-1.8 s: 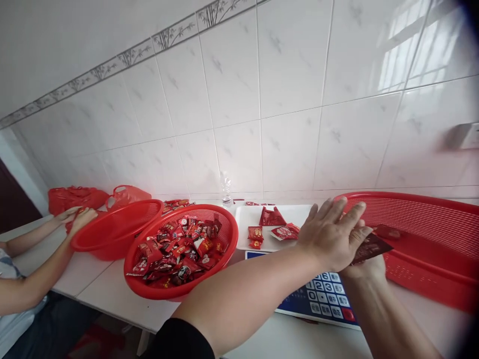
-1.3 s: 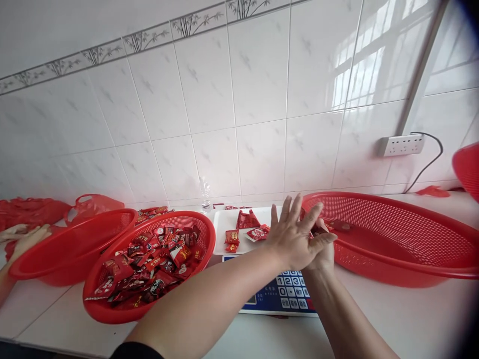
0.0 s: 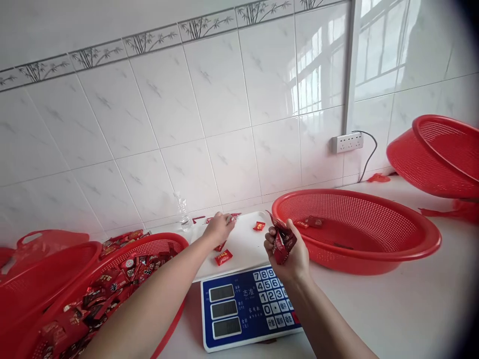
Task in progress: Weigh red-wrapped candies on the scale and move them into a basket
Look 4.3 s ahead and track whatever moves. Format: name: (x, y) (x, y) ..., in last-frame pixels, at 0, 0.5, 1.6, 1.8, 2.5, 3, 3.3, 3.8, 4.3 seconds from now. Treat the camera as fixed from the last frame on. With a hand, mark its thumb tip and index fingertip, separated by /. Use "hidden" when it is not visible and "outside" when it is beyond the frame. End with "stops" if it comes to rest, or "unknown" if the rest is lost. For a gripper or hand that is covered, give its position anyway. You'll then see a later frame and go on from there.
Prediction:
bunch of dark red candy packets: (282, 242) (282, 242) (285, 239) (284, 238) (279, 242) (254, 246) (237, 241) (240, 250) (234, 252)
right hand: (288, 218)/(278, 223) (284, 221)/(276, 226) (290, 218)/(280, 222) (290, 218)/(280, 222) (284, 223)/(274, 226) (260, 227)/(250, 231) (237, 221)/(231, 221) (235, 256)/(231, 241) (230, 258)/(225, 247)

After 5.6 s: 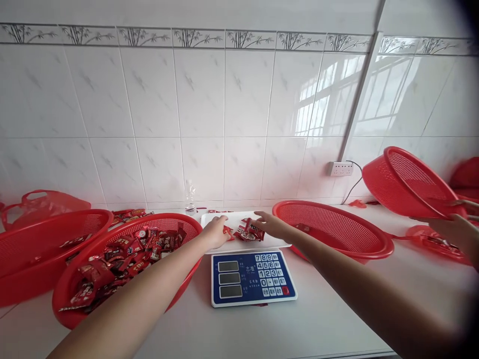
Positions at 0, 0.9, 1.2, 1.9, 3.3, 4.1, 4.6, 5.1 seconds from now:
bunch of dark red candy packets: (250, 232) (231, 235) (244, 233) (242, 228) hidden hidden hidden hidden
red candy packet with gold print: (228, 232) (225, 233) (225, 233) (225, 233) (225, 233) (218, 224) hidden hidden
left hand: (229, 236)/(229, 220) (221, 262)/(215, 229) (221, 263)/(216, 229) (220, 249)/(213, 225) unknown
right hand: (250, 220)/(251, 214) (222, 239)/(216, 230) (237, 237)/(231, 223) (239, 235)/(236, 219) (304, 211)/(311, 209) (227, 223)/(234, 225) (297, 215)/(302, 210) (242, 236)/(237, 226)

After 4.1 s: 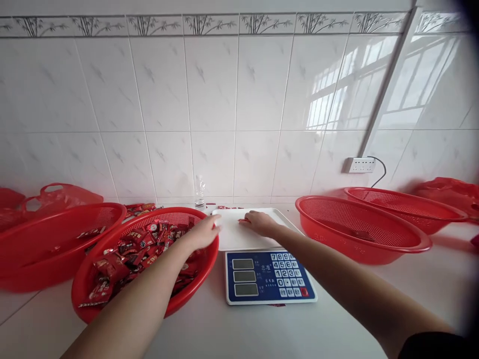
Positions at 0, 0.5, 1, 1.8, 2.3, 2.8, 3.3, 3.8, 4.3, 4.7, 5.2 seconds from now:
pair of red candy packets: hidden hidden hidden (241, 223) (245, 234) (253, 233) (253, 233) hidden hidden hidden hidden
handful of red-wrapped candies: hidden hidden hidden hidden hidden hidden (185, 216) (246, 235) (248, 234) (250, 232) (249, 228)
red basket full of candies: (146, 262) (146, 262) (146, 262) (146, 262) (146, 262) (146, 262) (159, 252) (152, 250) stops
right hand: (241, 220)/(248, 222) (316, 214)/(322, 208) (258, 234)/(252, 223) (242, 216)/(241, 208) (240, 244)/(232, 229) (210, 274)/(206, 265) (187, 282)/(187, 266) (256, 237)/(250, 235) (253, 243)/(244, 237) (270, 233)/(264, 226) (262, 234)/(256, 230)

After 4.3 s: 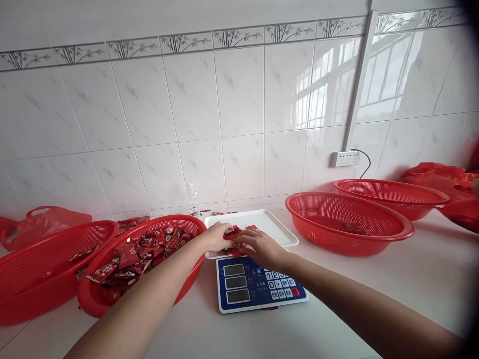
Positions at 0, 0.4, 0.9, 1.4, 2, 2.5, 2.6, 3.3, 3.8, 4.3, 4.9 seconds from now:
handful of red-wrapped candies: (234, 239) (239, 237) (237, 233) (239, 236) (240, 238) (240, 237) (240, 237) (249, 229) (245, 234) (246, 233) (234, 230)
left hand: (239, 246)/(236, 234) (225, 236)/(228, 226) (232, 243)/(234, 227) (225, 232)/(227, 223) (218, 225)/(223, 219) (224, 230)/(231, 222) (228, 228)/(231, 220) (252, 235)/(247, 223) (237, 234)/(246, 228) (246, 228)/(244, 232) (240, 213)/(238, 211)
right hand: (240, 248)/(231, 242) (258, 236)/(252, 230) (250, 238)/(245, 235) (259, 231)/(253, 231) (234, 217)/(233, 226) (255, 226)/(253, 222) (256, 225)/(252, 221) (263, 233)/(258, 231) (262, 235)/(257, 235) (263, 234)/(256, 231) (270, 224)/(266, 223)

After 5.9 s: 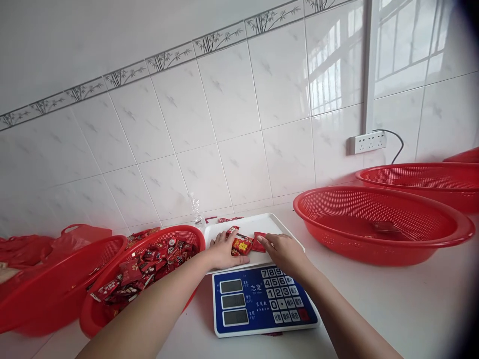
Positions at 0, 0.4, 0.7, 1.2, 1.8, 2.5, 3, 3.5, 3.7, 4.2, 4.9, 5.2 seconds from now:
handful of red-wrapped candies: (241, 245) (244, 241) (234, 229) (229, 227) (248, 230) (255, 239) (251, 238) (238, 244) (239, 244) (245, 240) (234, 227) (235, 247)
left hand: (249, 259)/(236, 229) (247, 249)/(241, 237) (231, 233)/(235, 230) (233, 228)/(230, 227) (246, 229)/(246, 228) (265, 246)/(254, 223) (251, 231)/(258, 232) (235, 247)/(240, 233) (245, 263)/(238, 228) (250, 247)/(248, 238) (232, 232)/(238, 228) (229, 249)/(237, 249)
right hand: (259, 235)/(264, 249) (258, 237)/(260, 245) (259, 238)/(261, 247) (259, 239)/(260, 246) (256, 249)/(255, 252) (266, 228)/(265, 235) (267, 226)/(266, 234) (267, 226)/(265, 234) (262, 233)/(259, 234) (256, 246)/(251, 238) (258, 237)/(255, 233) (253, 248)/(248, 240)

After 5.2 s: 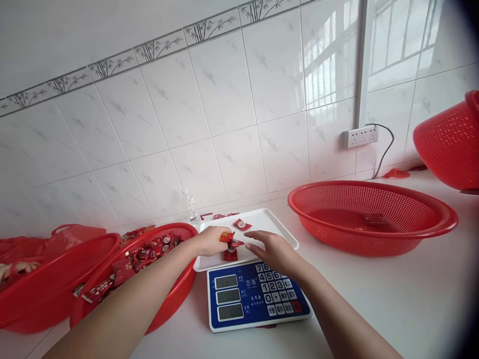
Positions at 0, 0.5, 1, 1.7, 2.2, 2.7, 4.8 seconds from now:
handful of red-wrapped candies: (230, 242) (235, 244) (243, 224) (233, 225) (229, 230) (229, 233) hidden
left hand: (224, 245)/(231, 244) (236, 259)/(237, 250) (239, 233)/(241, 227) (238, 229)/(239, 221) (238, 238)/(240, 226) (238, 237)/(239, 228) (135, 243)/(134, 239)
right hand: (247, 243)/(242, 236) (244, 252)/(243, 255) (261, 222)/(256, 227) (257, 228)/(252, 229) (255, 231)/(251, 229) (255, 230)/(250, 230) (246, 243)/(249, 236)

